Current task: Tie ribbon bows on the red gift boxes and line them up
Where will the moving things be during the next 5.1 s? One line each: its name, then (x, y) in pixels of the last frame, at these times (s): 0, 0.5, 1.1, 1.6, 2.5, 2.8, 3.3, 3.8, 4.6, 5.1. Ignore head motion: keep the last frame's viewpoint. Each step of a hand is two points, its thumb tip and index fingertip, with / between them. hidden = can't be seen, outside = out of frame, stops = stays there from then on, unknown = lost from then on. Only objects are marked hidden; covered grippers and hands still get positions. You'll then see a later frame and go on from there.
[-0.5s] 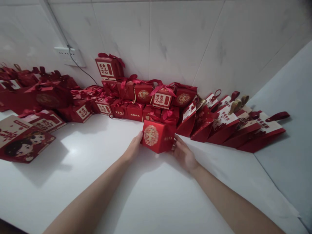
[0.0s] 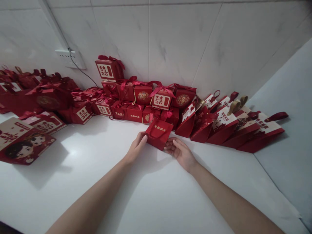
red gift box with ribbon bow and cord handles: (159, 134) (161, 144) (156, 141) (156, 140) (153, 139) (153, 139) (153, 139) (152, 139) (159, 135) (162, 137)
left hand: (147, 136)/(151, 132) (152, 146)/(156, 144) (146, 134)/(152, 138) (130, 131)/(141, 125) (132, 135)/(129, 136) (132, 136)/(128, 139) (132, 136)/(125, 139) (132, 136)/(126, 140) (145, 139)/(150, 127) (154, 155)/(154, 135)
right hand: (173, 140)/(170, 142) (172, 149)/(171, 150) (165, 150)/(164, 151) (163, 153)/(164, 151) (164, 153)/(165, 154) (164, 153)/(165, 154) (164, 153)/(165, 154) (164, 153)/(165, 154) (165, 150)/(169, 132) (168, 149)/(173, 131)

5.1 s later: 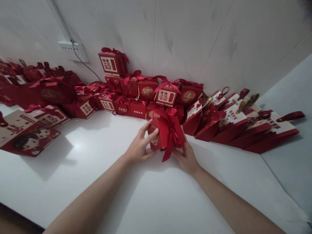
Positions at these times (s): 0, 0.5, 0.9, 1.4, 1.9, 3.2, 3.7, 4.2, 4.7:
red gift box with ribbon bow and cord handles: (166, 133) (167, 134) (162, 135) (162, 136) (158, 141) (159, 140) (164, 140) stops
left hand: (157, 151)/(158, 132) (158, 151)/(158, 132) (152, 136)/(154, 125) (152, 144)/(155, 125) (154, 147)/(155, 129) (154, 145)/(156, 127) (151, 136)/(157, 128) (128, 121)/(153, 123) (134, 125)/(152, 123)
right hand: (171, 146)/(178, 128) (172, 147)/(176, 130) (169, 147)/(171, 129) (167, 154)/(174, 130) (164, 155)/(170, 131) (163, 155)/(170, 132) (173, 142)/(172, 130) stops

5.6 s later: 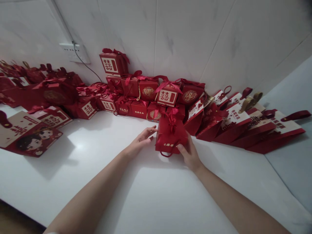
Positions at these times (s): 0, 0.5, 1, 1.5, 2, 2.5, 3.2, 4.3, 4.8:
red gift box with ribbon bow and cord handles: (171, 136) (166, 143) (168, 146) (161, 156) (158, 159) (161, 155) (163, 152) (154, 145) (156, 145)
left hand: (151, 139)/(157, 132) (154, 142)/(160, 141) (161, 160)/(166, 145) (155, 143)/(154, 140) (151, 142)/(155, 138) (151, 138)/(158, 136) (153, 137)/(153, 134) (146, 128)/(145, 129) (146, 129)/(145, 129)
right hand: (178, 144)/(181, 128) (185, 135)/(178, 140) (181, 136)/(176, 140) (174, 140)/(176, 147) (177, 141)/(173, 136) (176, 139)/(173, 135) (173, 144)/(173, 136) (169, 148)/(171, 147) (169, 148)/(170, 147)

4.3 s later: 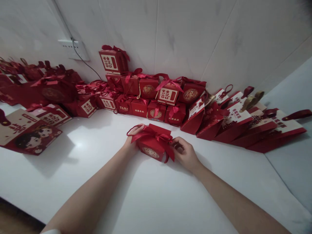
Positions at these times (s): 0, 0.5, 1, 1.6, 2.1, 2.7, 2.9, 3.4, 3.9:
red gift box with ribbon bow and cord handles: (155, 144) (156, 143) (156, 132) (155, 133) (157, 136) (164, 142) (165, 138) (162, 140) (162, 141)
left hand: (146, 127)/(145, 127) (146, 127)/(145, 128) (132, 119)/(133, 122) (120, 116)/(130, 119) (138, 123)/(135, 120) (152, 156)/(157, 142) (152, 153)/(153, 144) (156, 148)/(154, 123) (152, 138)/(156, 128)
right hand: (170, 146)/(171, 146) (169, 147)/(171, 146) (186, 131)/(188, 132) (201, 128)/(192, 132) (200, 127)/(190, 131) (178, 143)/(179, 140) (181, 137)/(176, 132) (170, 151)/(169, 133) (170, 149)/(166, 139)

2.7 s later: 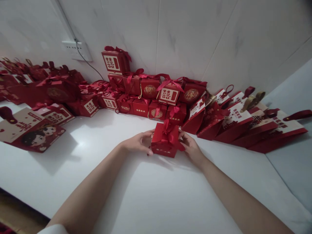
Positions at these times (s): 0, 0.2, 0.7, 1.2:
left hand: (153, 154)/(158, 141) (153, 151)/(154, 142) (156, 146)/(155, 122) (153, 136)/(157, 127)
right hand: (179, 142)/(179, 139) (182, 136)/(176, 131) (170, 150)/(169, 132) (170, 147)/(167, 138)

